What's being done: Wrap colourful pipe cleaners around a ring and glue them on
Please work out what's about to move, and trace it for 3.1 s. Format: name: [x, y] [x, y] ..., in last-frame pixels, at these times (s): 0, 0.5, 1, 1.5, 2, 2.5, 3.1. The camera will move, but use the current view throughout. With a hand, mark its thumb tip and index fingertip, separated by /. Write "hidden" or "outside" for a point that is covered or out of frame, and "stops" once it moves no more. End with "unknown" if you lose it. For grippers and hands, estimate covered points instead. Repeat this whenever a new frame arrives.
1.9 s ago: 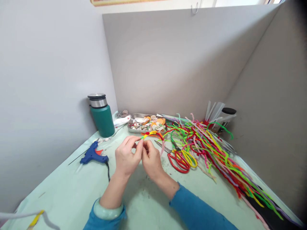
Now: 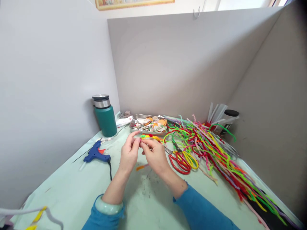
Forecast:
ring wrapped in colourful pipe cleaners: [149, 147] [145, 150] [148, 157] [151, 157] stops
small green button: [143, 136] [139, 135] [143, 141] [146, 141] stops
right hand: [143, 143]/[138, 143] [154, 138]/[153, 136] [159, 147]/[156, 147] [161, 146]/[158, 146] stops

